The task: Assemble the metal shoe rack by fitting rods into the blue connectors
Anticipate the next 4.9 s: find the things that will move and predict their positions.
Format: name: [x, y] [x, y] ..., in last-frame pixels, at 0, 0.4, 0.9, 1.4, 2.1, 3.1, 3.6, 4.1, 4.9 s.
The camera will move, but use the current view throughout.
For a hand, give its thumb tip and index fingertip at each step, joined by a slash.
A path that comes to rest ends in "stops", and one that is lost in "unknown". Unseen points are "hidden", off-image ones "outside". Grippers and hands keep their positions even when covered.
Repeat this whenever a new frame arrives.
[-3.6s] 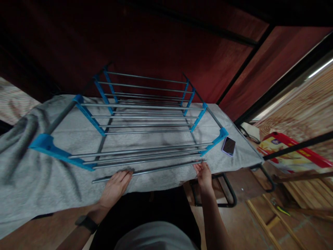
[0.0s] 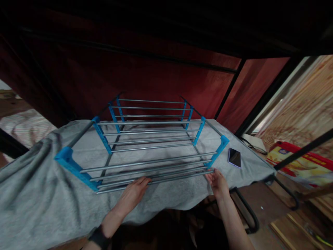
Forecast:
silver metal rod: [161, 181] [158, 187] [156, 185] [155, 183] [158, 184] [158, 183] [162, 182] [167, 183] [173, 180]
left hand: [145, 186]/[151, 183] [150, 191]/[152, 189] [150, 190]/[152, 185] [151, 187]/[154, 183] [157, 186]/[160, 182] [157, 186]/[159, 184] [154, 188]/[157, 185] [152, 189]/[156, 187] [140, 190]/[144, 190]
right hand: [214, 171]/[215, 171] [213, 175]/[214, 176] [211, 176]/[212, 177] [208, 173]/[210, 174] [202, 172]/[203, 172] [196, 173]/[198, 174] [199, 174]/[199, 173] stops

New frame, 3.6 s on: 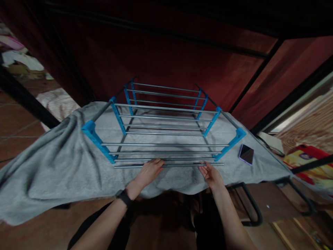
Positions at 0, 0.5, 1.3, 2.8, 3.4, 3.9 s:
silver metal rod: [169, 165] [174, 166] [179, 165] [178, 166] [175, 166] [166, 167]
left hand: [162, 168]/[164, 167] [160, 169]/[163, 168] [149, 168]/[152, 169] [151, 167]/[149, 165] [153, 167]/[151, 166] [156, 167]/[155, 166]
right hand: [205, 164]/[206, 163] [204, 165]/[205, 163] [205, 165]/[206, 163] [205, 165]/[205, 163] [215, 166]/[215, 165] [208, 164]/[208, 163]

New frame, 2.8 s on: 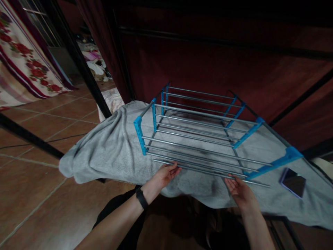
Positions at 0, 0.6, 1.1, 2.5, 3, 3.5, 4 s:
silver metal rod: [203, 172] [200, 171] [190, 169] [175, 162] [174, 163] [173, 161] [168, 154]
left hand: [177, 165]/[175, 164] [179, 167]/[178, 165] [183, 168]/[181, 166] [187, 167]/[185, 164] [186, 166]/[185, 165] [189, 167]/[186, 165] [187, 163]/[185, 161]
right hand: [234, 179]/[234, 176] [246, 183]/[246, 182] [238, 180]/[238, 178] [230, 180]/[230, 178] [227, 181]/[228, 174] [225, 181]/[223, 175] [217, 182]/[220, 182]

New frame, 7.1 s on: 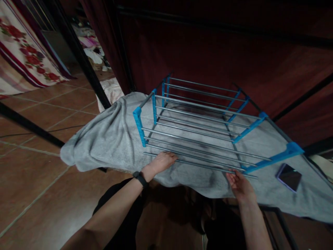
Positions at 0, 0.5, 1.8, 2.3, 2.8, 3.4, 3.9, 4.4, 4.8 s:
silver metal rod: [194, 163] [195, 164] [198, 166] [193, 165] [195, 164] [193, 161] [190, 158] [189, 161] [189, 161]
left hand: [174, 163]/[176, 162] [170, 161]/[174, 161] [169, 162]/[172, 161] [163, 159]/[166, 159] [155, 155]/[153, 153] [143, 149]/[145, 146] [140, 148]/[141, 145] [143, 148]/[146, 147] [146, 150]/[147, 148]
right hand: [233, 172]/[234, 171] [238, 175]/[239, 173] [242, 179]/[244, 177] [242, 177]/[253, 179] [244, 176]/[254, 177] [247, 177]/[254, 180] [252, 171]/[257, 172] [246, 175]/[250, 176] [243, 175]/[247, 176]

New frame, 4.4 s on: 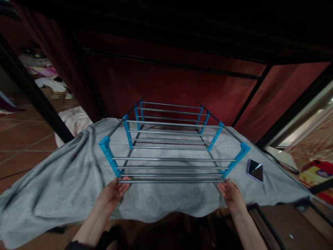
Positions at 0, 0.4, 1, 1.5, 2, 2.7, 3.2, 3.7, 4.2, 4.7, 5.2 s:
left hand: [119, 181]/[122, 179] [122, 182]/[123, 180] [122, 181]/[124, 177] [126, 179]/[126, 178] [135, 179]/[132, 178] [136, 179]/[133, 179] [136, 181]/[134, 177] [126, 179]/[127, 178] [129, 180]/[127, 180] [131, 181]/[128, 181] [133, 180]/[133, 180]

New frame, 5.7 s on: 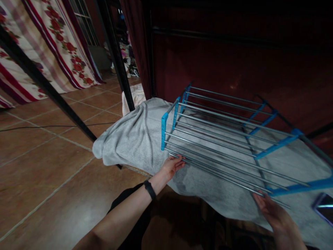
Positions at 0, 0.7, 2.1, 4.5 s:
left hand: [183, 158]/[182, 158] [187, 160]/[184, 159] [187, 171]/[192, 173] [190, 174]/[195, 171]
right hand: [264, 200]/[265, 193] [257, 195]/[258, 190] [258, 197]/[259, 191] unknown

